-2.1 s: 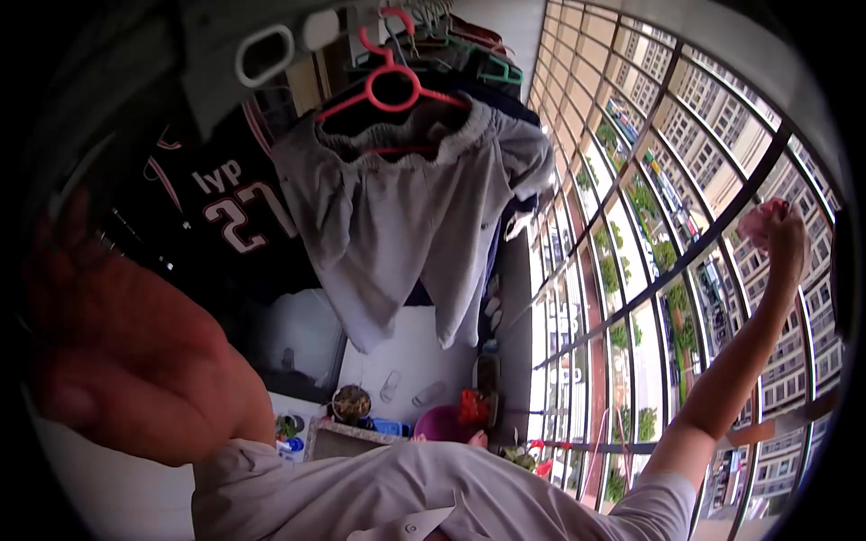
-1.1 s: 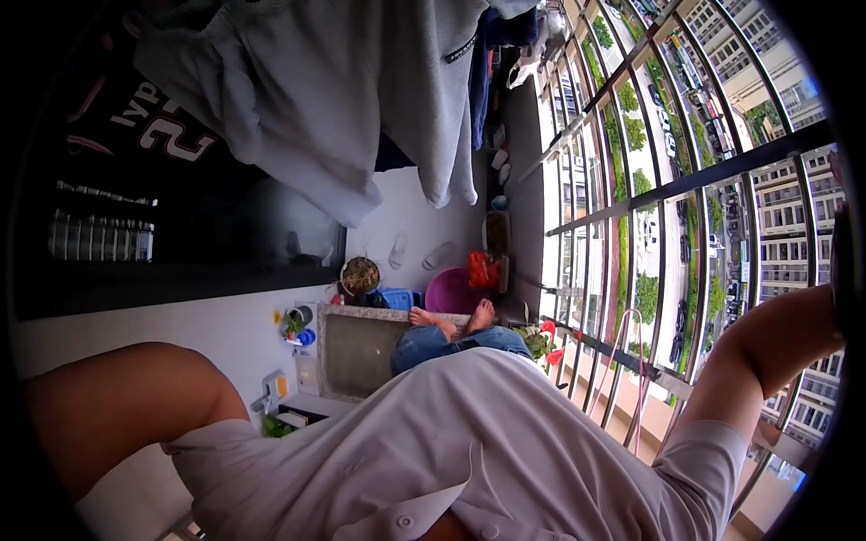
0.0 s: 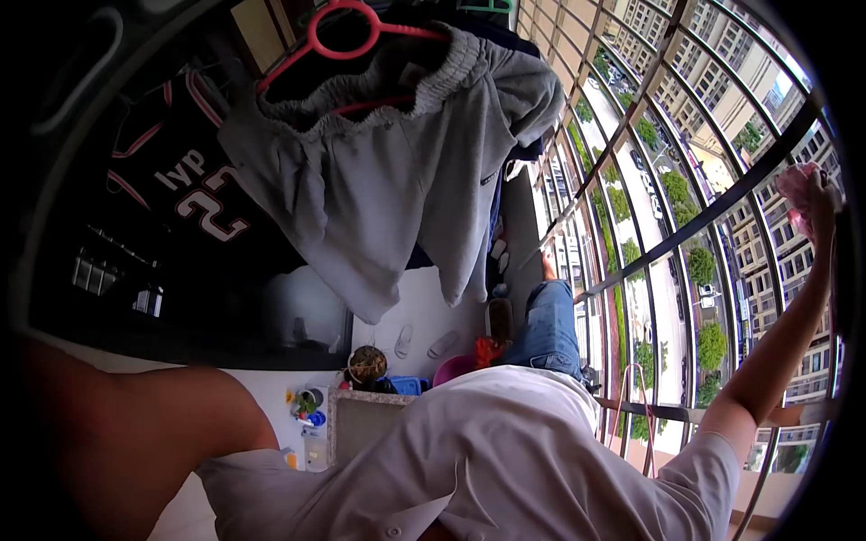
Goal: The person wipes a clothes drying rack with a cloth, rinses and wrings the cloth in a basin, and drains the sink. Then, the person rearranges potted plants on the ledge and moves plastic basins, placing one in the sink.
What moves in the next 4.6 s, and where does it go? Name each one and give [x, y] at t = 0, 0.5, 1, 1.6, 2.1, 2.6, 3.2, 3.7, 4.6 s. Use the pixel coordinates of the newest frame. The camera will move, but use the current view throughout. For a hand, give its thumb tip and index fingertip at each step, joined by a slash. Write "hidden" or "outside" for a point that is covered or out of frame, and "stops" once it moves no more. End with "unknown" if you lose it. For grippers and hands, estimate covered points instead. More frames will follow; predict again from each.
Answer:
pink cloth: [798, 193] [797, 196] outside outside outside outside hidden outside outside
right hand: [811, 174]/[816, 185] [806, 206]/[815, 176] outside outside outside outside unknown

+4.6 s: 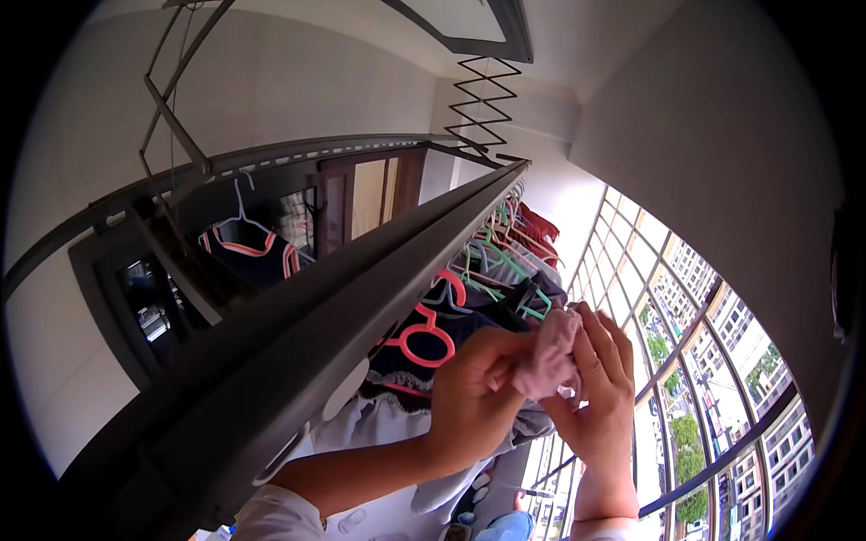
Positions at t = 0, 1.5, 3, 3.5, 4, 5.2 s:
pink cloth: [549, 356] [482, 184] [542, 304] [647, 222] [489, 175] [292, 521]
left hand: [542, 369]/[543, 341] [121, 483]/[68, 434] [242, 527]/[104, 420] outside/[147, 444] outside/[107, 418] [289, 521]/[299, 510]
right hand: [558, 375]/[574, 332] [480, 175]/[483, 172] [619, 241]/[552, 215] [688, 203]/[670, 180] [484, 172]/[491, 171] [297, 530]/[284, 499]

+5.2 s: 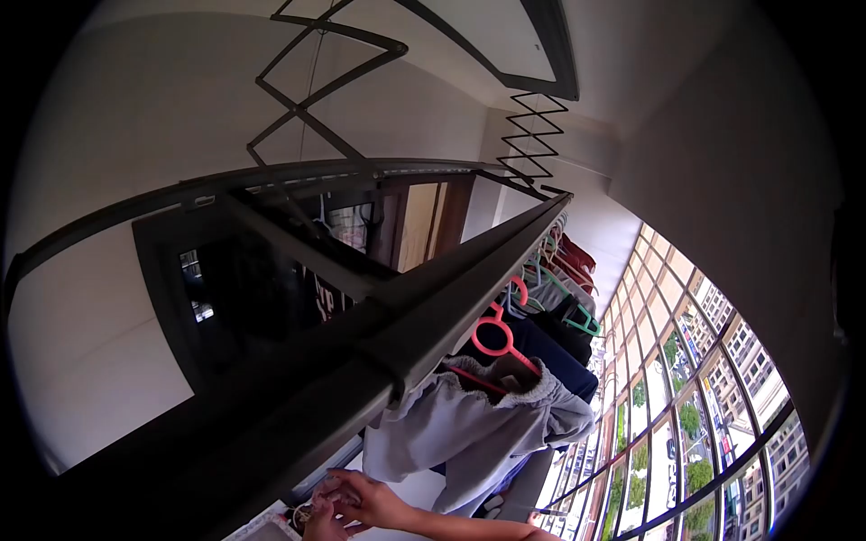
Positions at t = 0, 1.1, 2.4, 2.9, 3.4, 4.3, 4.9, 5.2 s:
pink cloth: [333, 498] [333, 538] hidden hidden hidden hidden outside outside
left hand: [329, 498]/[339, 489] [327, 535]/[330, 529] unknown
right hand: [339, 505]/[333, 473] [363, 446]/[364, 406] [133, 351]/[125, 332] [96, 336]/[91, 314] [92, 334]/[89, 311] [79, 361]/[77, 345] outside outside

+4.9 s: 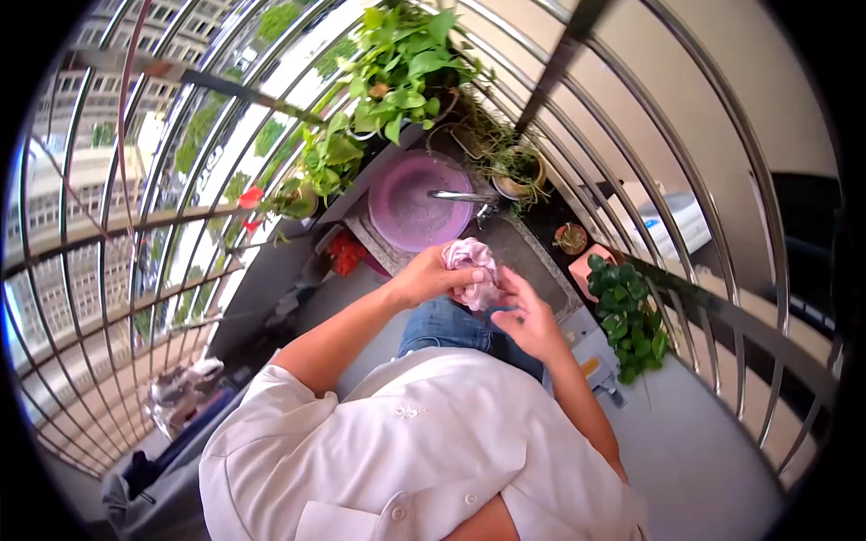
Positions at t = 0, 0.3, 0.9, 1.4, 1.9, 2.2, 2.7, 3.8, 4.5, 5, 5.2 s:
pink cloth: [472, 270] [436, 256] [413, 211] [427, 218] [421, 211] [403, 214] [419, 219] [415, 217] [425, 218] [393, 227] [388, 235]
left hand: [483, 275]/[487, 260] [428, 257]/[432, 259] [400, 206]/[417, 209] [407, 217]/[420, 219] [412, 216]/[415, 216] [394, 213]/[410, 206] [404, 216]/[417, 214] [407, 221]/[416, 222] [415, 220]/[418, 219] [395, 221]/[405, 216] [390, 242]/[394, 226]
right hand: [494, 315]/[507, 271] [456, 254]/[457, 250] [418, 209]/[424, 203] [434, 200]/[438, 200] [421, 192]/[427, 190] [404, 204]/[405, 208] [425, 204]/[431, 203] [416, 197]/[420, 183] [424, 201]/[430, 197] [392, 239]/[387, 229] [394, 222]/[393, 211]

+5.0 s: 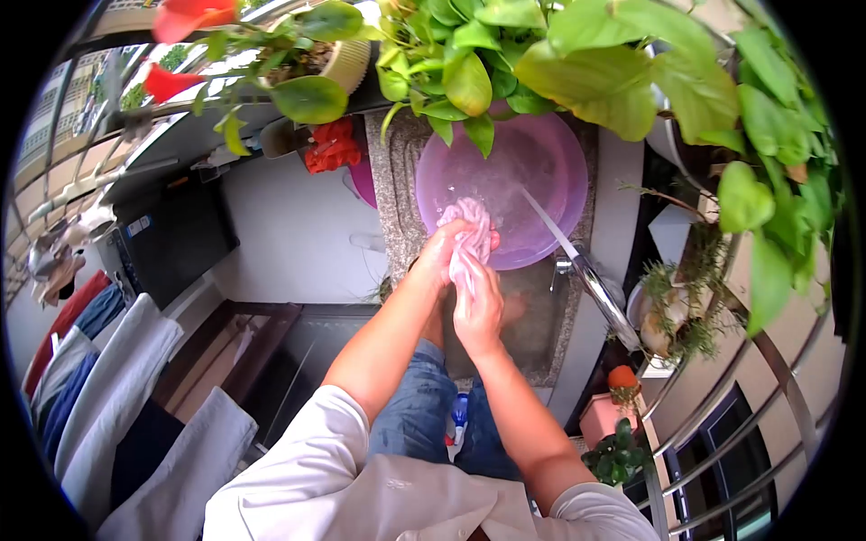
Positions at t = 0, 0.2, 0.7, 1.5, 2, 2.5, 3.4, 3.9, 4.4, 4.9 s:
pink cloth: [468, 241] [480, 303] [444, 485] outside hidden hidden [333, 470] [351, 520] outside outside
left hand: [471, 222]/[489, 221] [472, 314]/[492, 278] [457, 492]/[514, 455] outside unknown
right hand: [461, 277]/[466, 254] [519, 312]/[532, 283] [500, 498]/[386, 501] [557, 539]/[560, 509] unknown

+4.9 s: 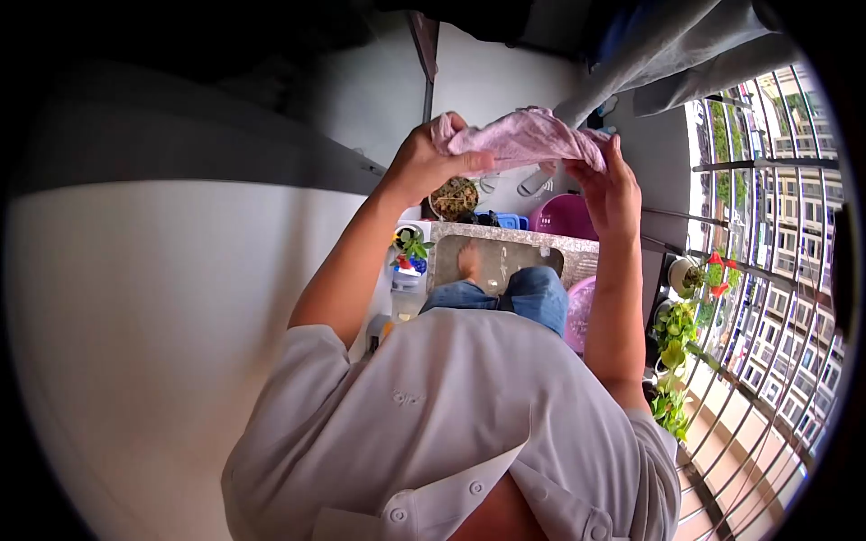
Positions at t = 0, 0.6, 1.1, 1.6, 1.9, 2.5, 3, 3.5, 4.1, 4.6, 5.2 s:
pink cloth: [525, 139] [532, 112] [515, 114] [513, 29] hidden hidden hidden hidden hidden hidden hidden
left hand: [492, 161]/[472, 145] [484, 148]/[477, 107] [547, 76]/[498, 34] unknown
right hand: [615, 139]/[579, 137] [581, 98]/[543, 88] [534, 104]/[503, 81] [564, 9]/outside unknown

